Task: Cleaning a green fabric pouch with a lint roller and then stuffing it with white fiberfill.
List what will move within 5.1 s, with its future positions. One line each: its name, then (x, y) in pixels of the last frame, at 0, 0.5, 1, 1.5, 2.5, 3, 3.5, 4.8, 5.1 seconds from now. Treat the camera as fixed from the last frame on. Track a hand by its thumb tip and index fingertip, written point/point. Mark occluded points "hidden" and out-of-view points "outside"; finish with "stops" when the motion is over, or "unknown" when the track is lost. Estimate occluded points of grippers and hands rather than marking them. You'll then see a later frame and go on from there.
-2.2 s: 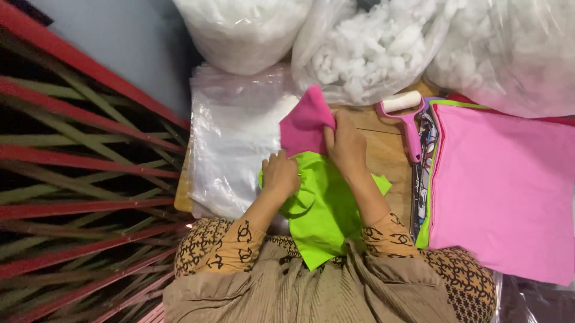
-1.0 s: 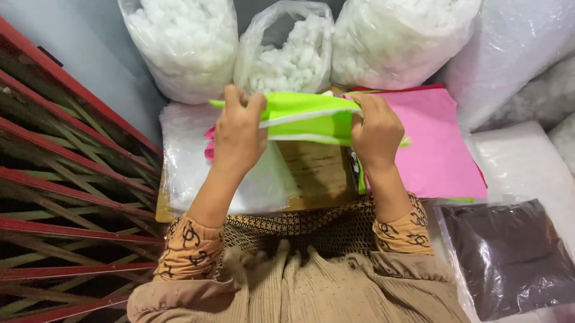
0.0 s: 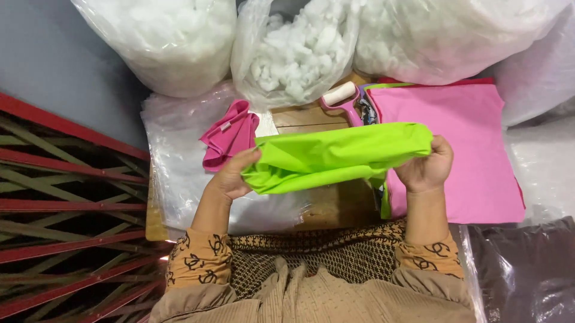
lime green fabric pouch: (338, 158) (305, 145) (335, 161) (322, 151) (337, 149) (295, 159) (325, 148) (315, 150) (313, 152)
left hand: (261, 154)/(274, 148) (250, 136)/(264, 133) (260, 150)/(266, 146) (256, 169)/(251, 133) (268, 160)/(271, 151) (238, 146)/(247, 136) (250, 157)/(249, 149) (239, 143)/(235, 137) (255, 160)/(252, 152)
right hand: (430, 140)/(414, 124) (367, 162)/(366, 151) (423, 132)/(389, 130) (403, 131)/(387, 128) (417, 123)/(394, 110) (366, 148)/(366, 149) (415, 120)/(402, 115) (400, 137)/(390, 126) (373, 156)/(360, 153)

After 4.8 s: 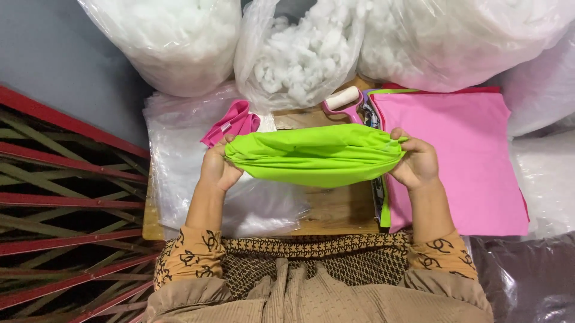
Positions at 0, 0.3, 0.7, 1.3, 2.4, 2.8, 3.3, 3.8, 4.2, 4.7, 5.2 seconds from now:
lime green fabric pouch: (314, 155) (312, 157) (304, 172) (305, 155) (308, 169) (307, 168) (308, 170) (312, 166) stops
white fiberfill tuft: hidden hidden hidden hidden hidden hidden hidden hidden (320, 21) (318, 11) outside
left hand: (237, 145)/(234, 140) (253, 163)/(251, 155) (252, 182)/(259, 156) (236, 148)/(247, 136) (275, 167)/(276, 163) (278, 168)/(276, 157) (297, 193)/(288, 154) (302, 127)/(294, 102) (315, 42)/(316, 12) (308, 31)/(315, 12) (276, 37)/(282, 25)
right hand: (401, 145)/(391, 133) (372, 163)/(360, 159) (351, 190)/(346, 162) (372, 151)/(371, 146) (337, 165)/(331, 162) (329, 178)/(328, 150) (313, 194)/(316, 154) (317, 127)/(317, 103) (325, 39)/(324, 20) (306, 22)/outside outside

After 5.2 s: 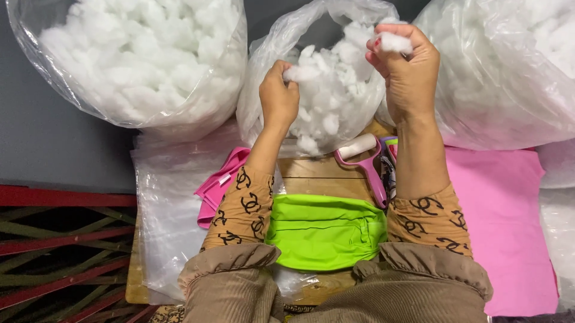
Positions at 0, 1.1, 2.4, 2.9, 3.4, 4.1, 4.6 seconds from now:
white fiberfill tuft: (392, 43) (348, 67) (324, 220) (320, 222) stops
left hand: (287, 86)/(295, 73) (288, 55)/(331, 52) (296, 232)/(301, 217) (302, 237)/(301, 236) (311, 232)/(305, 225) (308, 232)/(301, 223) (300, 239)/(300, 216)
right hand: (375, 40)/(378, 31) (371, 46)/(369, 40) (342, 238)/(327, 213) (330, 242)/(327, 237) (314, 254)/(314, 218) (325, 242)/(320, 231) (337, 228)/(335, 203)

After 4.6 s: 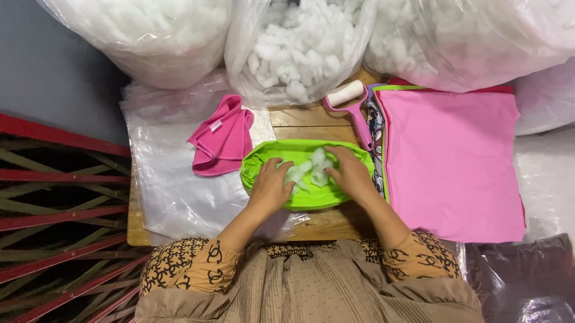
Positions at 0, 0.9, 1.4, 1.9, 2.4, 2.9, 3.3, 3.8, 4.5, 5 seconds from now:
white fiberfill tuft: hidden hidden hidden outside (305, 30) (300, 41) (318, 13) (357, 2) (389, 16) (309, 166)
left hand: (291, 184)/(291, 164) (304, 179)/(304, 156) (299, 55)/(307, 22) unknown
right hand: (326, 171)/(325, 148) (328, 189)/(316, 167) (315, 59)/(316, 18) outside (319, 49)/(318, 38) (316, 44)/(314, 41) (334, 14)/(343, 11) outside (382, 24)/(397, 18) (319, 169)/(318, 158)

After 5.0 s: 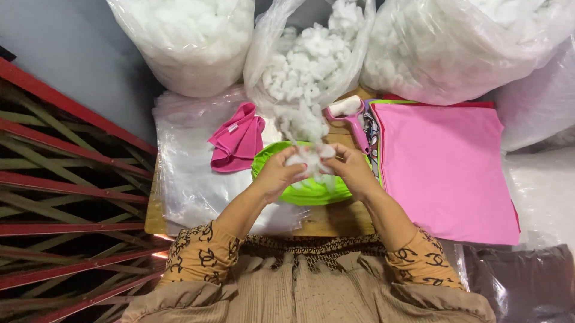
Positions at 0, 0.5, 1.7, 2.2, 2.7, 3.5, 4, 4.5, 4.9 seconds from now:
white fiberfill tuft: (312, 161) (309, 163) (310, 175) stops
white fiberfill tuft: (301, 122) (301, 122) (301, 122) (301, 122) (301, 122) (301, 122) (301, 116) (319, 91) (315, 100)
left hand: (307, 165)/(305, 150) (302, 172)/(296, 149) (324, 143)/(326, 129) (343, 102)/(347, 103) (304, 152)/(307, 144) (286, 166)/(286, 165) (297, 137)/(286, 109) (286, 101)/(291, 92) (306, 106)/(317, 103)
right hand: (320, 159)/(320, 150) (315, 166)/(319, 141) (375, 117)/(372, 111) (363, 118)/(362, 118) (339, 138)/(336, 137) (336, 161)/(334, 154) (321, 110)/(318, 105) (359, 83)/(361, 70) (312, 90)/(316, 79)

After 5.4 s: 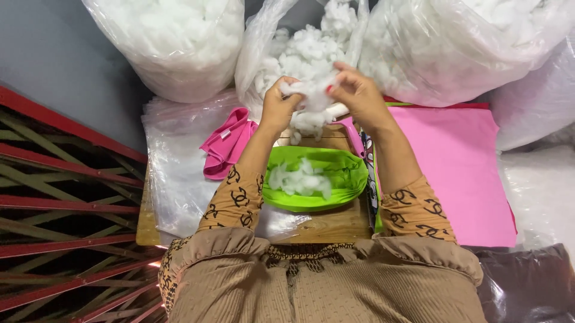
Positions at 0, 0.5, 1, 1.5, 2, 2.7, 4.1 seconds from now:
white fiberfill tuft: (310, 92) (314, 128) (318, 155) (303, 151) (305, 153) (297, 158) (304, 163)
white fiberfill tuft: hidden hidden (309, 119) (309, 119) (309, 119) (309, 119) (317, 72)
left hand: (302, 95)/(298, 86) (305, 115)/(305, 106) (287, 154)/(283, 148) (299, 157)/(298, 146) (290, 162)/(286, 136) (282, 159)/(282, 134) (307, 76)/(310, 69)
right hand: (329, 90)/(336, 92) (325, 150)/(328, 143) (362, 154)/(365, 149) (335, 158)/(341, 138) (335, 150)/(334, 142) (319, 167)/(320, 144) (336, 73)/(334, 64)

